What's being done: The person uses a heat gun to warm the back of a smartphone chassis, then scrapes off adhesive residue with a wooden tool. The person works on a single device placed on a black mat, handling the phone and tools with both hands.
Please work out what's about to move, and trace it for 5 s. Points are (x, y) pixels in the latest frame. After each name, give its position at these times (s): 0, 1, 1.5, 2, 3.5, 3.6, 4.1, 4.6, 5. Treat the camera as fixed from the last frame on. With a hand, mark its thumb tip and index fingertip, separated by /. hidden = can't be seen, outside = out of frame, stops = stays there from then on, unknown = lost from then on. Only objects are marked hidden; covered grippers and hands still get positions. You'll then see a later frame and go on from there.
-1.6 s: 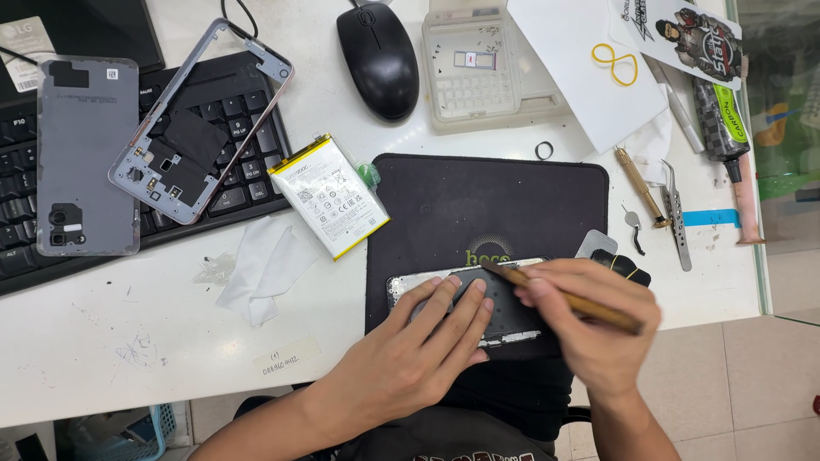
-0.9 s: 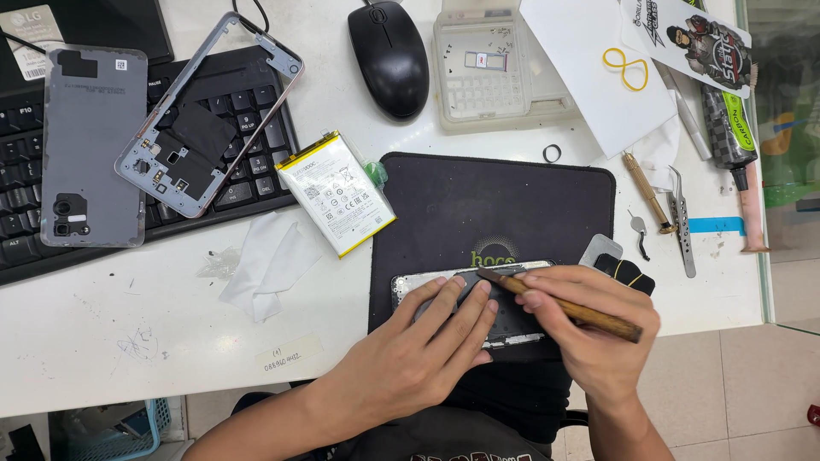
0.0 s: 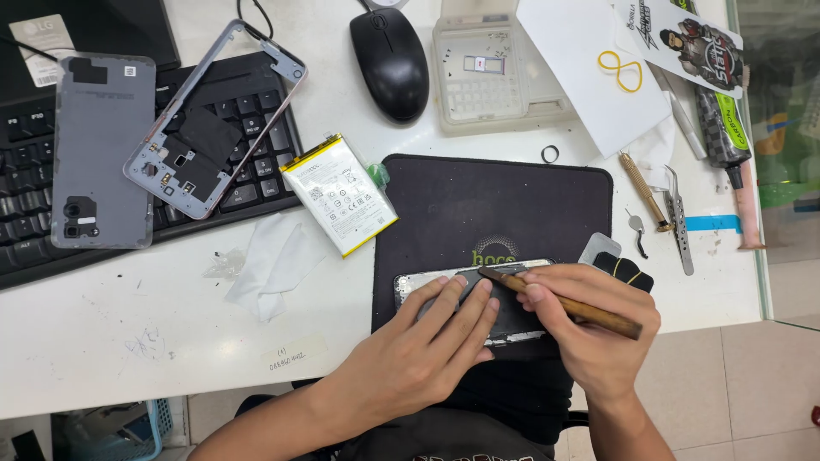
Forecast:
wooden-handled scraper: (561, 301) (572, 297) (564, 296) (549, 290) (554, 280) (553, 280) (538, 288) stops
right hand: (533, 282)/(533, 270) (538, 279)/(544, 260) (543, 295)/(541, 279) (532, 293)/(529, 273) (544, 277)/(558, 263) (543, 277)/(557, 265) (524, 285)/(543, 276) (528, 287)/(546, 281) (526, 284)/(544, 274)

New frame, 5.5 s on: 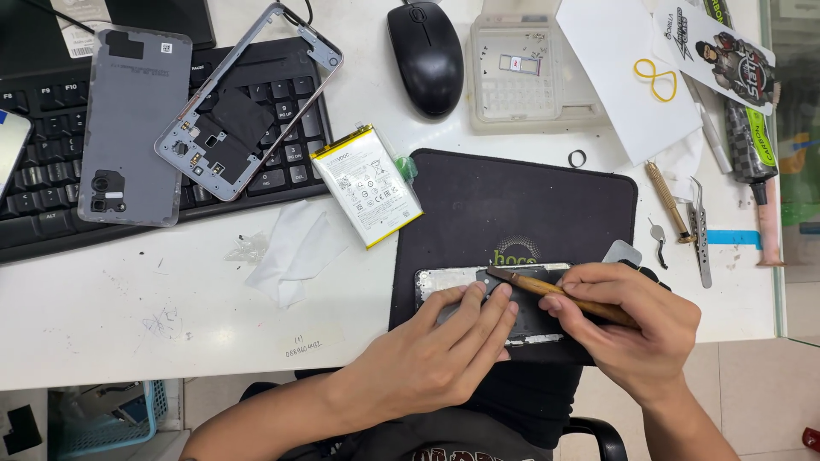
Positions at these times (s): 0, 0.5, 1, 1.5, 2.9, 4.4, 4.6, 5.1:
wooden-handled scraper: (568, 297) (565, 297) (566, 297) (559, 300) (574, 295) (570, 234) (569, 234) (575, 230)
right hand: (554, 289)/(574, 282) (551, 290)/(572, 282) (550, 292)/(572, 283) (546, 296)/(568, 289) (560, 294)/(579, 283) (503, 268)/(507, 257) (497, 279)/(497, 264) (522, 261)/(529, 252)

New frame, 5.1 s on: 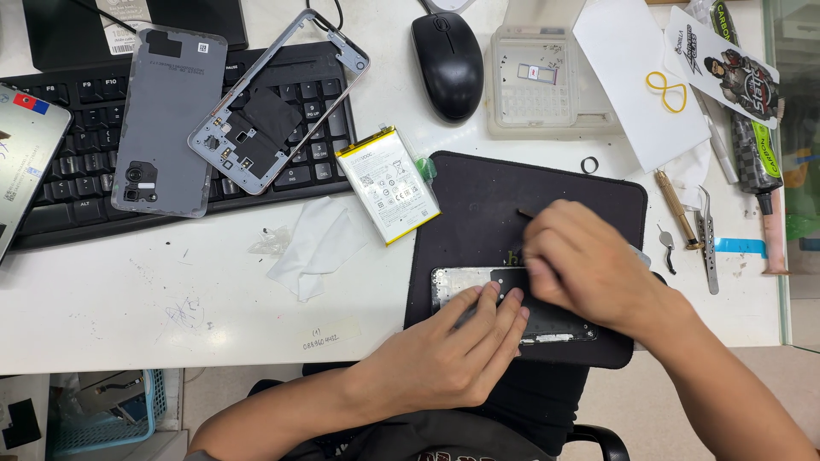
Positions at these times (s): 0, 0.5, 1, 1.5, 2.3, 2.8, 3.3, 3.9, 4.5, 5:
smartphone chassis: (514, 305) (532, 325) (538, 318) (534, 315) (536, 316) (536, 317) (532, 316) stops
wooden-handled scraper: (586, 233) (593, 231) (591, 294) (580, 308) (583, 312) (582, 313) (553, 314) (568, 320) (568, 321) (559, 321)
left hand: (512, 351)/(516, 307) (517, 368)/(531, 335) (532, 356)/(514, 317) (533, 354)/(517, 310) (534, 356)/(518, 312) (533, 357)/(518, 313) (532, 356)/(517, 314) stops
right hand: (533, 263)/(541, 254) (604, 241)/(604, 209) (589, 301)/(588, 276) (571, 313)/(573, 286) (571, 315)/(574, 291) (570, 317)/(573, 292) (549, 323)/(545, 294) (558, 331)/(553, 298) (557, 332)/(554, 297) (553, 332)/(545, 299)

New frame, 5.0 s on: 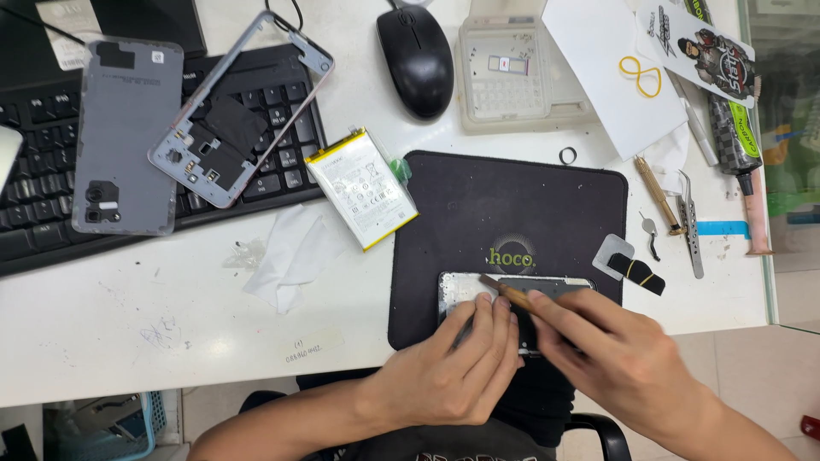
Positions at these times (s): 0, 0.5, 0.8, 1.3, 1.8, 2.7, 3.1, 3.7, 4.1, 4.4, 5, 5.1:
wooden-handled scraper: (548, 315) (552, 318) (555, 316) (548, 315) (559, 317) (538, 316) (546, 315) (560, 309) (538, 309) (560, 302) (554, 306) (566, 304)
right hand: (542, 325)/(533, 294) (550, 322)/(545, 291) (551, 320)/(548, 295) (540, 320)/(537, 293) (545, 323)/(543, 294) (530, 327)/(525, 294) (534, 326)/(527, 292) (554, 320)/(537, 291) (550, 321)/(518, 295) (559, 318)/(529, 291) stops

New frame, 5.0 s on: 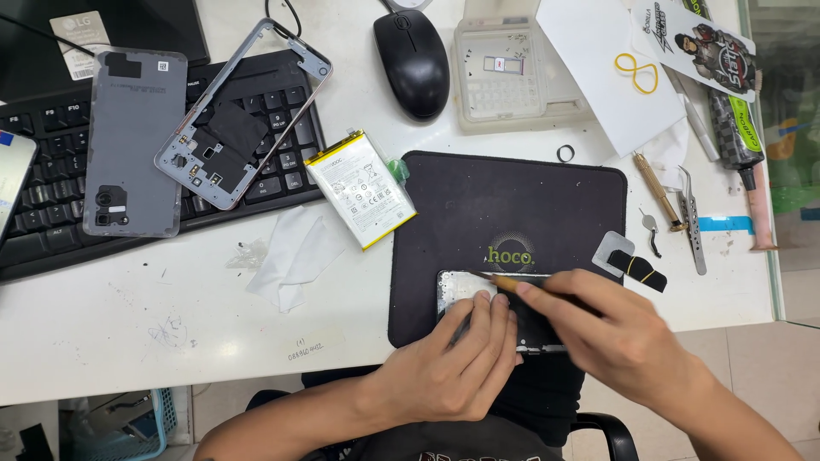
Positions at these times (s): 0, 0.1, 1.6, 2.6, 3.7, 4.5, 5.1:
wooden-handled scraper: (551, 300) (562, 298) (541, 307) (532, 313) (517, 310) (532, 307) (539, 295)
left hand: (518, 353)/(503, 310) (517, 353)/(502, 311) (514, 354)/(500, 313) (497, 350)/(498, 320) (497, 348)/(493, 322) (513, 355)/(500, 316) (513, 353)/(500, 313)
right hand: (551, 308)/(524, 285) (557, 308)/(533, 283) (533, 308)/(531, 282) (519, 318)/(513, 288) (510, 324)/(498, 289) (522, 308)/(515, 285) (535, 303)/(514, 283)

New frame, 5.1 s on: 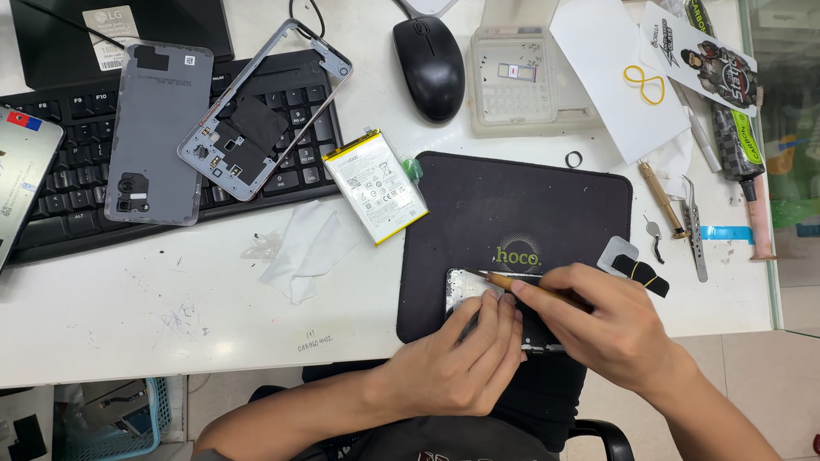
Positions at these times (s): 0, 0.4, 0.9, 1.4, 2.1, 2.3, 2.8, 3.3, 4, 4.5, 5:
smartphone chassis: (524, 311) (523, 311) (524, 317) (524, 318) (516, 318) (539, 368) (523, 373) (522, 361) stops
wooden-handled scraper: (543, 295) (542, 282) (486, 254) (470, 281) (585, 266) (645, 276) (711, 298) (577, 352) (562, 352) stops
left hand: (518, 349)/(506, 310) (505, 354)/(509, 315) (499, 364)/(516, 324) (502, 363)/(515, 324) (504, 365)/(508, 340) (506, 377)/(492, 369) (493, 376)/(509, 345) (491, 365)/(506, 330) stops
right hand: (539, 302)/(519, 281) (537, 289)/(530, 267) (457, 277)/(458, 253) (471, 279)/(464, 255) (553, 274)/(559, 264) (603, 290)/(580, 244) (712, 323)/(651, 286) (551, 327)/(555, 301) (530, 331)/(539, 306) stops

